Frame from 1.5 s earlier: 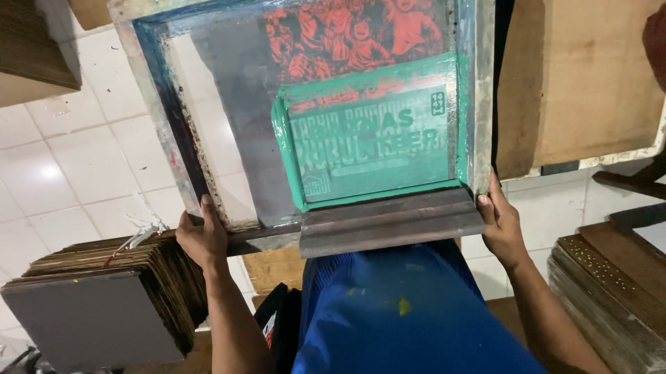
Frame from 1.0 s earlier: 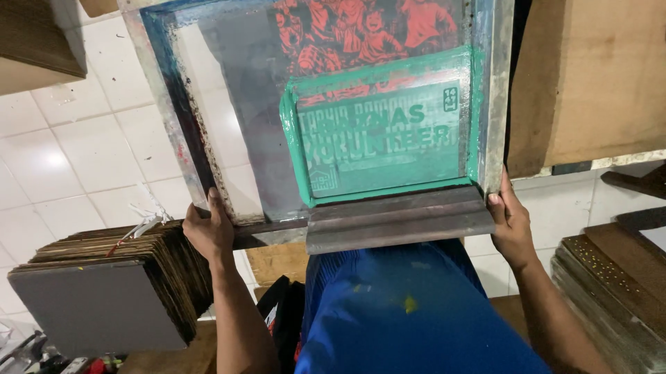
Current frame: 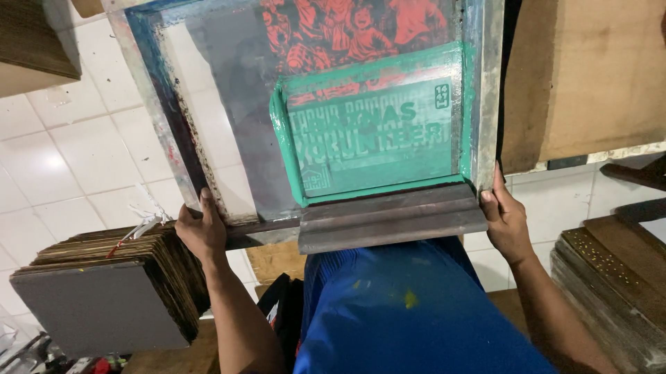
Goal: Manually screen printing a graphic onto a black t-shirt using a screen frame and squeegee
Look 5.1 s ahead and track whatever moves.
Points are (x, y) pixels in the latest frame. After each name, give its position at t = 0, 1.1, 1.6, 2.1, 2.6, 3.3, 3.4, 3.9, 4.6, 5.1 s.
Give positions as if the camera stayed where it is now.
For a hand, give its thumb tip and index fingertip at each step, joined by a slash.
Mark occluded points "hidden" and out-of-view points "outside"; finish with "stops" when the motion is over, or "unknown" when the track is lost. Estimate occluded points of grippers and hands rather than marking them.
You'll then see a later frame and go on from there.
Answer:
screen printing frame with green ink: (318, 106) (315, 107) (327, 109) (325, 103) (324, 105) (313, 106) (314, 106) (312, 105) (312, 106) (305, 104)
left hand: (203, 193)/(208, 221) (205, 193)/(203, 214) (231, 237)/(243, 232) (252, 234)/(263, 247) (252, 234)/(261, 249) (252, 240)/(262, 243) (253, 237)/(264, 242) (252, 233)/(265, 245) (252, 233)/(264, 249) (252, 233)/(265, 251)
right hand: (490, 193)/(498, 162) (484, 194)/(486, 166) (494, 108)/(505, 79) (498, 104)/(507, 76) (498, 103)/(506, 76) (497, 103)/(503, 79) (497, 103)/(501, 80) (497, 102)/(503, 77) (497, 101)/(504, 75) (495, 105)/(499, 78)

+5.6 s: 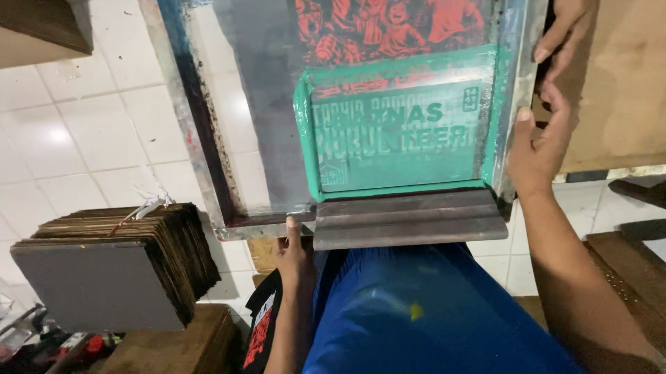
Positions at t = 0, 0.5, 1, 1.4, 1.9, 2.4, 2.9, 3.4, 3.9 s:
screen printing frame with green ink: (349, 99) (350, 98) (349, 101) (331, 103) (329, 102) (339, 105) (347, 98) (346, 100) (348, 92)
dark wooden squeegee: (408, 219) (408, 219) (408, 219) (408, 219) (408, 219) (406, 210) (417, 187) (416, 82) (412, 130)
left hand: (288, 221)/(296, 223) (289, 221)/(295, 228) (289, 220)/(297, 233) (291, 218)/(275, 223) (291, 217)/(270, 219) (295, 217)/(277, 219) (297, 219)/(274, 223) (291, 221)/(265, 241) (297, 216)/(271, 214)
right hand: (529, 112)/(549, 86) (531, 112)/(547, 102) (532, 111)/(549, 101) (529, 108)/(558, 103) (451, 190)/(498, 148) (395, 218)/(396, 208) (415, 199)/(412, 191) (415, 92)/(404, 73) (409, 132)/(398, 126)

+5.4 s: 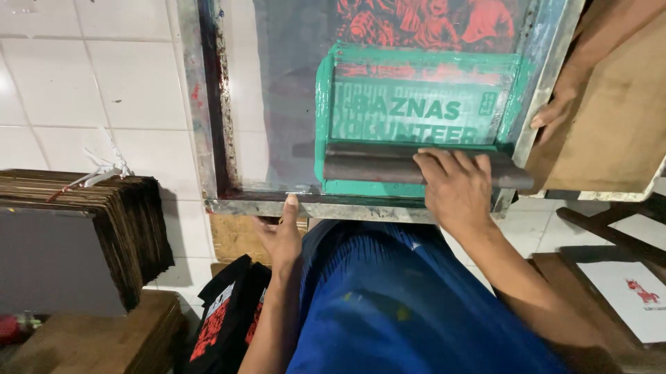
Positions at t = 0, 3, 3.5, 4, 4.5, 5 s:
screen printing frame with green ink: (369, 85) (207, 347) (214, 97) (335, 66) stops
dark wooden squeegee: (427, 167) (358, 339) (332, 225) (383, 192) stops
right hand: (431, 170)/(418, 158) (426, 245)/(424, 248) (442, 178)/(435, 184) (488, 187)/(488, 167) (488, 185)/(491, 161) (486, 187)/(491, 163)

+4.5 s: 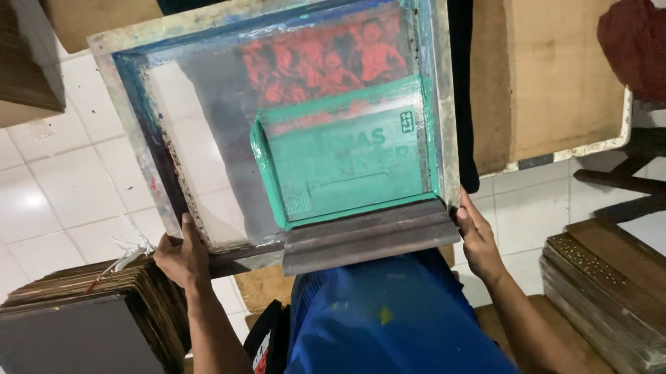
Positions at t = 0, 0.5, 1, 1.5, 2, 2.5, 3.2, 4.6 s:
right hand: (463, 209)/(461, 184) (463, 211)/(463, 185) (464, 209)/(462, 185) (457, 207)/(457, 180) (460, 200)/(457, 182) (461, 135)/(452, 129) (461, 135)/(450, 146) (461, 130)/(450, 145)

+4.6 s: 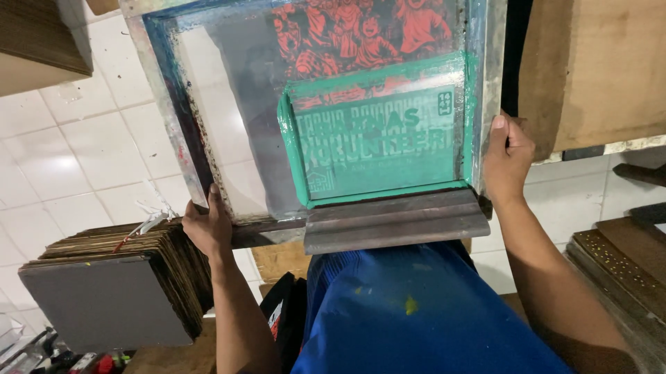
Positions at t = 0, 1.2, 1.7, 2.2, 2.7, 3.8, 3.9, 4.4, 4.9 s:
left hand: (211, 186)/(214, 216) (211, 187)/(215, 215) (212, 186)/(214, 214) (215, 183)/(214, 212) (241, 235)/(237, 238) (293, 226)/(287, 225) stops
right hand: (501, 121)/(487, 136) (502, 124)/(488, 136) (502, 122)/(491, 142) (501, 121)/(489, 137) (499, 124)/(496, 152) (504, 129)/(492, 124) (505, 128)/(493, 123) (504, 125)/(495, 118) (498, 117)/(505, 117)

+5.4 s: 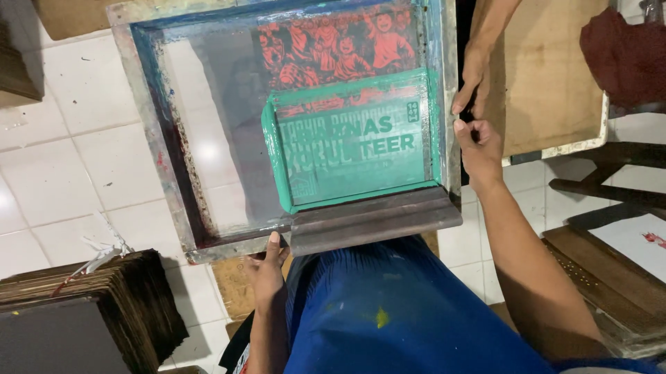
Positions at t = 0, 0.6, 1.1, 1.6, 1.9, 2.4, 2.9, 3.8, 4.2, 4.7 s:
screen printing frame with green ink: (298, 121) (302, 119) (305, 117) (311, 115) (300, 109) (308, 117) (306, 115) (311, 121) (313, 118) (303, 122)
dark wooden squeegee: (375, 221) (375, 221) (376, 181) (376, 152) (366, 70) (371, 94) (380, 208) (379, 188) (377, 216) (374, 221)
left hand: (277, 236)/(268, 238) (278, 235)/(266, 239) (278, 235)/(263, 237) (283, 236)/(266, 236) (274, 235)/(268, 239) (280, 235)/(268, 244) (281, 236)/(266, 243) (279, 237)/(263, 237) (276, 239)/(256, 246) (192, 201)/(188, 211)
right hand: (459, 121)/(463, 131) (377, 237)/(379, 207) (369, 193)/(368, 182) (364, 162)/(371, 154) (359, 85)/(362, 67) (364, 106)/(357, 98) (367, 201)/(364, 204) (372, 191)/(362, 186) (373, 221)/(362, 214) (472, 185)/(460, 193)

